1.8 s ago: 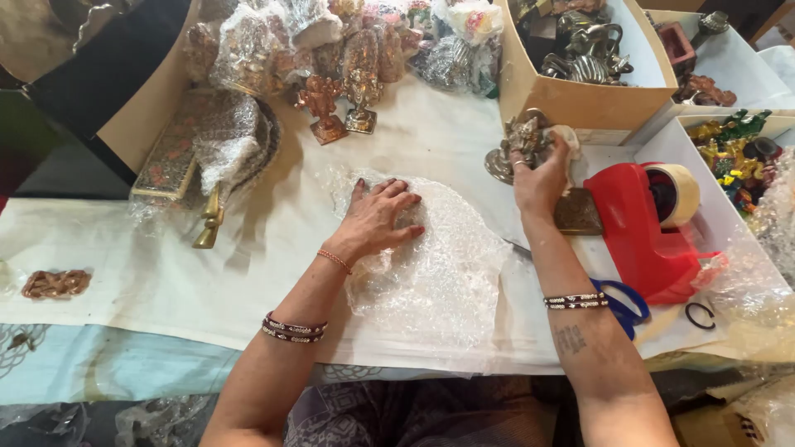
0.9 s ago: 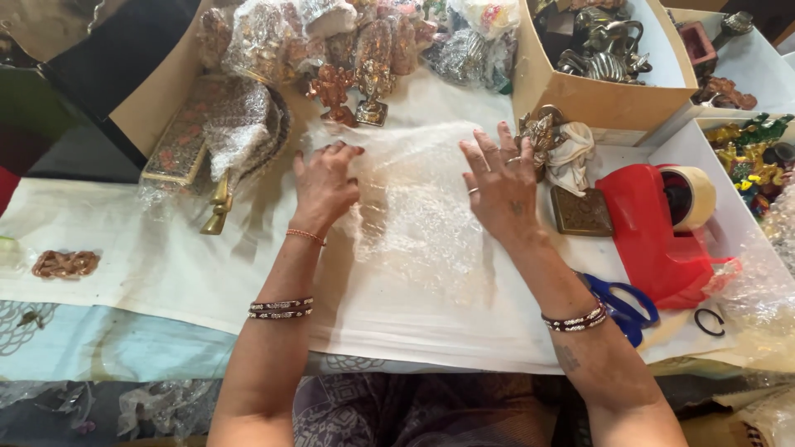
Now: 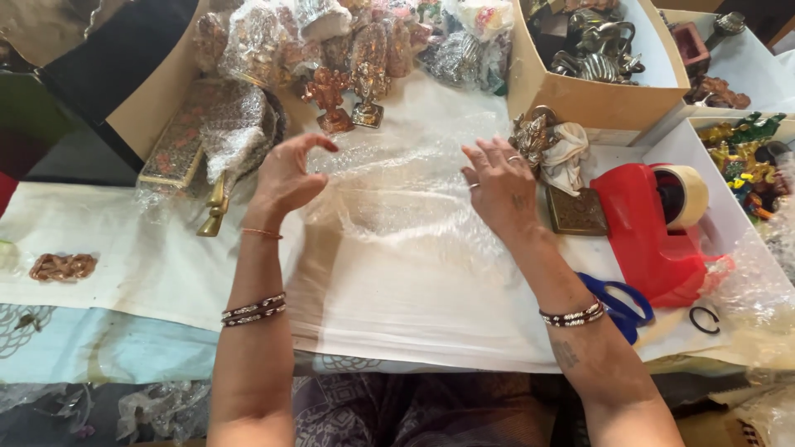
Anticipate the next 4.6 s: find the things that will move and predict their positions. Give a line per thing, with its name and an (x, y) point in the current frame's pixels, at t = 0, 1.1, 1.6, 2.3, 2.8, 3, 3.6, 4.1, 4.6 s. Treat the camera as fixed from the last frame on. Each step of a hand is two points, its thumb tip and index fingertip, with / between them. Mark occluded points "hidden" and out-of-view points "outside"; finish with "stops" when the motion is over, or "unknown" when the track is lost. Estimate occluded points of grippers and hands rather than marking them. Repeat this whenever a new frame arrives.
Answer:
clear bubble wrap sheet: (400, 186) (416, 186) (408, 188) (415, 199) (408, 197) (412, 203) (417, 199) stops
left hand: (322, 177)/(335, 146) (406, 197)/(411, 166) (437, 239)/(426, 196) (404, 319)/(394, 294) (375, 284)/(376, 258) (399, 287)/(395, 280) (373, 297)/(364, 288) (419, 261)/(418, 242) (369, 168)/(363, 145)
right hand: (464, 176)/(464, 152) (425, 210)/(426, 173) (429, 205)/(429, 172) (429, 208)/(427, 179) (417, 211)/(406, 176) (406, 237)/(386, 211) (414, 225)/(402, 199) (420, 239)/(421, 173) (425, 238)/(428, 183)

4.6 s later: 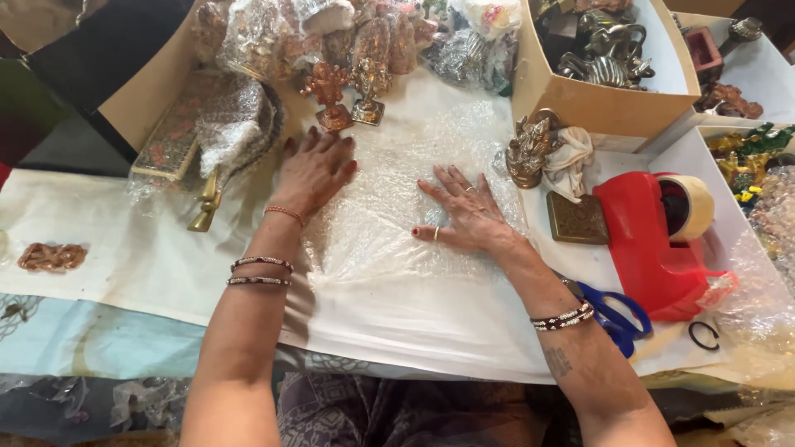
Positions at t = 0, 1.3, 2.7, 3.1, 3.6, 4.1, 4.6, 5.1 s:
metal deity figurine: (530, 149) (530, 149) (530, 149) (536, 146) (525, 150) (456, 180) (423, 189) (424, 191)
left hand: (360, 166)/(356, 143) (403, 192)/(390, 156) (401, 196)/(389, 160) (401, 194)/(389, 159) (401, 195)/(390, 160) (402, 197)/(392, 161) (421, 191)/(425, 173) (407, 179)/(421, 177)
right hand: (414, 238)/(420, 182) (413, 217)/(427, 161) (443, 185)/(461, 137) (524, 144)/(568, 115) (519, 147)/(550, 128) (448, 180)/(464, 152) (414, 204)/(424, 162) (438, 193)/(440, 165)

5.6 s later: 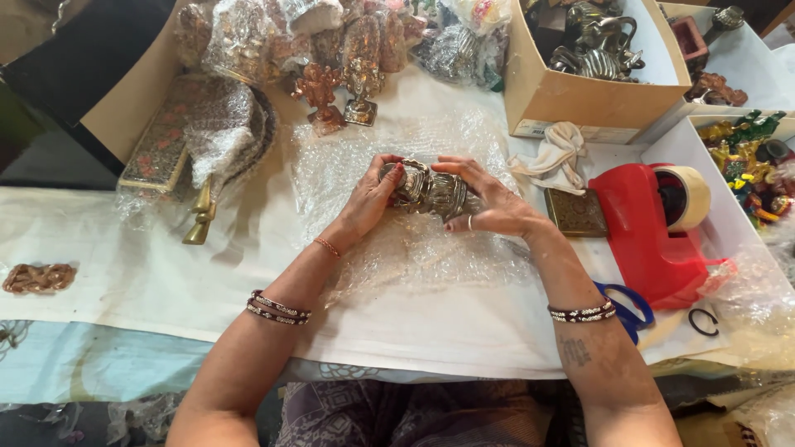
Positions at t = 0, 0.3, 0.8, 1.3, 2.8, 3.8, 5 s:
clear bubble wrap sheet: (410, 201) (410, 201) (433, 199) (419, 203) (418, 220) (423, 207) (424, 197)
metal deity figurine: (429, 190) (430, 186) (486, 151) (473, 157) (467, 164) (446, 172) (436, 171)
left hand: (399, 167)/(404, 162) (390, 159)/(394, 150) (446, 260)/(442, 222) (473, 273)/(456, 271) (390, 211)/(380, 162) (432, 251)/(422, 226) (358, 190)/(380, 157)
right hand: (449, 233)/(433, 169) (443, 227)/(438, 167) (482, 165)/(507, 141) (470, 168)/(493, 144) (455, 179)/(477, 149) (431, 198)/(454, 157) (418, 203)/(446, 156)

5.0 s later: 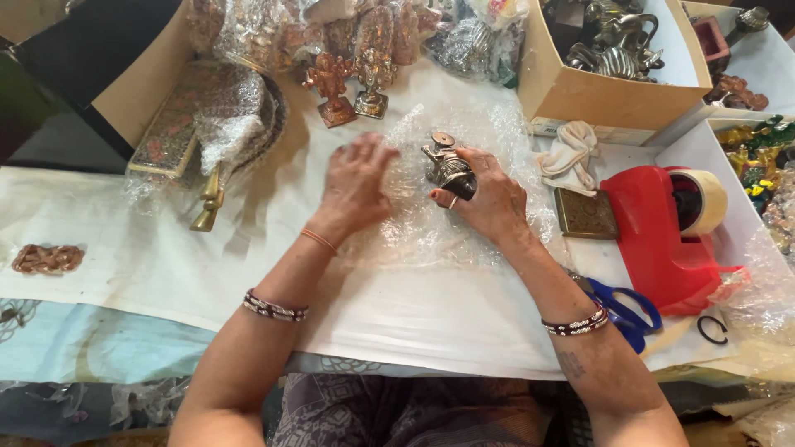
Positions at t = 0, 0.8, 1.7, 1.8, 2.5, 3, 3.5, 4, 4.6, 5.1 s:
clear bubble wrap sheet: (435, 192) (431, 191) (452, 188) (455, 187) (470, 187) (477, 180) (470, 184) (465, 187) (470, 190) (470, 194)
metal deity figurine: (448, 166) (449, 171) (436, 175) (438, 174) (450, 186) (451, 174) (446, 189) (441, 186) stops
left hand: (368, 183)/(392, 151) (367, 165)/(358, 181) (385, 143)/(369, 126) (382, 139)/(378, 143) (462, 146)/(473, 142) (466, 192)/(480, 161) (436, 190)/(450, 180) stops
right hand: (429, 198)/(459, 152) (467, 181)/(459, 151) (443, 191)/(447, 160) (440, 193)/(447, 158) (472, 178)/(476, 142) (493, 149)/(477, 144) (488, 151)/(472, 163) (481, 156)/(481, 121) (518, 157)/(527, 167) (509, 178)/(520, 165)

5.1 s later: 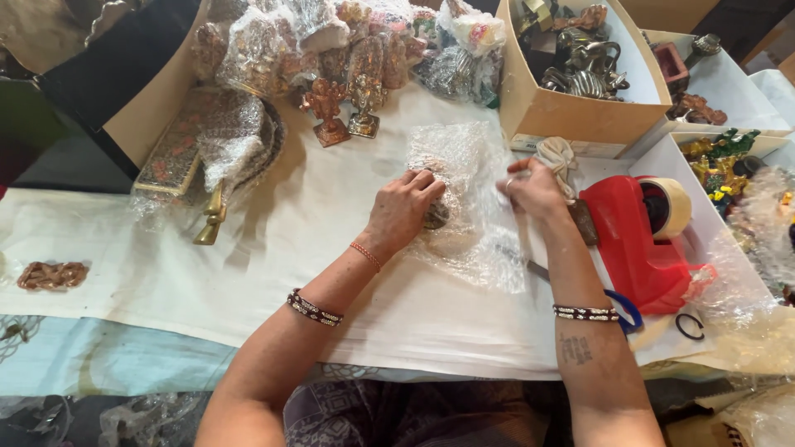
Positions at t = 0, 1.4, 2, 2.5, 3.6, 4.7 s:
clear bubble wrap sheet: (462, 202) (431, 187) (434, 180) (433, 183) (434, 169) (435, 166)
left hand: (425, 197)/(438, 190) (431, 186)/(423, 173) (430, 209)/(423, 188) (418, 203)/(427, 169) (423, 198)/(424, 180) (420, 175)/(418, 166)
right hand: (497, 187)/(507, 175) (420, 209)/(424, 166) (427, 209)/(423, 172) (437, 231)/(428, 173) (437, 210)/(429, 172) (431, 201)/(451, 162)

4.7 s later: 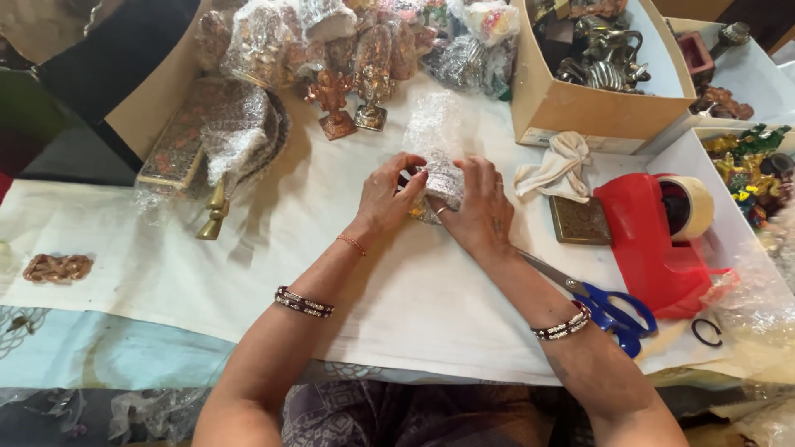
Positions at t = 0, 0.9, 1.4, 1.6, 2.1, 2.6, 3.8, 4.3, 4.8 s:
clear bubble wrap sheet: (440, 164) (404, 154) (410, 153) (433, 167) (423, 180) (429, 192) (448, 164) (450, 166) (443, 180)
metal deity figurine: (436, 190) (410, 191) (415, 191) (427, 198) (424, 198) (429, 202) (448, 190) (445, 194) (439, 195)
left hand: (424, 173)/(422, 163) (390, 147)/(406, 158) (394, 150)/(395, 165) (425, 164)/(427, 164) (425, 150)/(421, 155) (421, 163)/(418, 133) (440, 193)/(431, 128) (446, 196)/(465, 151) (454, 193)/(450, 167)
right hand: (435, 200)/(457, 161) (433, 220)/(418, 174) (447, 217)/(422, 167) (448, 207)/(453, 169) (450, 179)/(445, 160) (450, 181)/(446, 169) (487, 175)/(459, 164) (440, 224)/(431, 192) (463, 186)/(449, 194)

